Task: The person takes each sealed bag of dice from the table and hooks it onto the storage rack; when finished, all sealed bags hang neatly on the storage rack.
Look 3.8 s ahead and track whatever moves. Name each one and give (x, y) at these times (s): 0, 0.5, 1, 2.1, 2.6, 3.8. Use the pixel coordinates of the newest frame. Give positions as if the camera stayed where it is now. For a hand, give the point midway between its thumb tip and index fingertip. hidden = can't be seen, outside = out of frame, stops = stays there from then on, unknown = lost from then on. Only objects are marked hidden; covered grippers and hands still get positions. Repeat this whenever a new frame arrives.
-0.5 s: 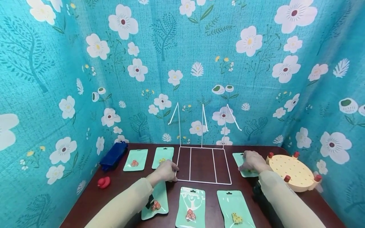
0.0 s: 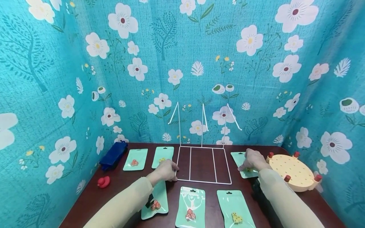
mint green sealed bag of yellow dice: (244, 164) (242, 163) (240, 162) (246, 152) (250, 151) (241, 147)
right hand: (246, 164) (244, 164) (244, 160) (250, 150) (256, 150) (248, 148)

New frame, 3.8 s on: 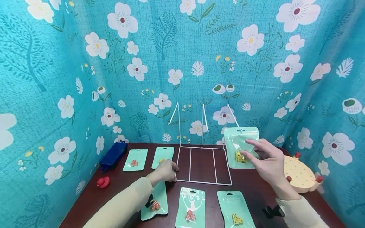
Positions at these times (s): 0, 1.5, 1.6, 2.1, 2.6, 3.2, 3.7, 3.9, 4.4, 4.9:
mint green sealed bag of yellow dice: (242, 148) (237, 138) (236, 136) (233, 131) (231, 125) (229, 121) stops
right hand: (249, 148) (248, 136) (247, 135) (243, 129) (242, 123) (241, 119) (241, 123) (242, 131) (240, 168) (241, 195)

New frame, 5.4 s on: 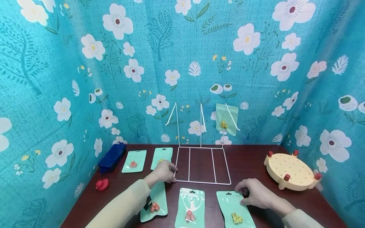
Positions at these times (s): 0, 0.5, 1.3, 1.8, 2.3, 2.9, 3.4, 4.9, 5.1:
mint green sealed bag of yellow dice: (235, 211) (237, 214) (234, 206) (234, 201) (233, 192) (236, 176) (240, 162) (239, 144) (238, 143)
right hand: (241, 198) (242, 203) (239, 194) (239, 190) (239, 183) (246, 169) (255, 155) (254, 138) (254, 136)

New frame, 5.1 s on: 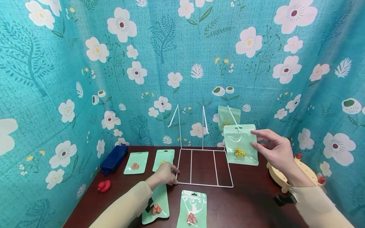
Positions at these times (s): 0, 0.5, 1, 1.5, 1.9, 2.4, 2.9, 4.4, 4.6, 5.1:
mint green sealed bag of yellow dice: (241, 145) (238, 140) (235, 136) (233, 130) (231, 128) (231, 126) (229, 126) (228, 122) stops
right hand: (256, 139) (252, 134) (249, 129) (246, 123) (244, 120) (242, 119) (244, 123) (205, 200) (204, 201) (207, 207)

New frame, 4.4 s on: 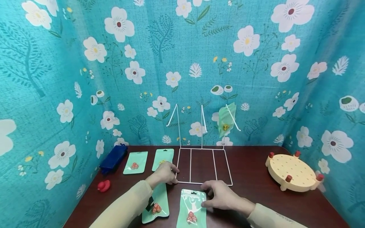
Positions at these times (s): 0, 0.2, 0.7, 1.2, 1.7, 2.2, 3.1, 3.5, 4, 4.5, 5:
mint green sealed bag of red dice: (192, 210) (192, 210) (193, 211) (195, 210) (196, 202) (198, 190) (205, 159) (205, 150) (205, 147) (205, 142) (204, 137)
right hand: (205, 199) (203, 199) (207, 206) (206, 199) (203, 192) (206, 180) (219, 150) (219, 141) (219, 137) (217, 131) (217, 127)

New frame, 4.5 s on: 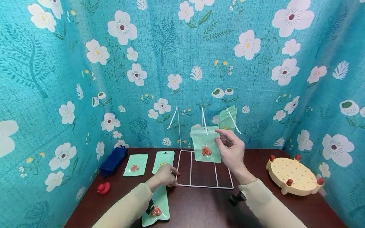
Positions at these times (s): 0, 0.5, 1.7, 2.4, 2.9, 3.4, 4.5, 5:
mint green sealed bag of red dice: (206, 144) (206, 140) (205, 132) (204, 129) (203, 128) (204, 124) stops
left hand: (181, 181) (181, 180) (182, 180) (182, 181) (182, 181) (181, 180) (170, 179) (153, 196)
right hand: (219, 134) (218, 130) (217, 122) (215, 119) (214, 119) (214, 128) (233, 176) (233, 176)

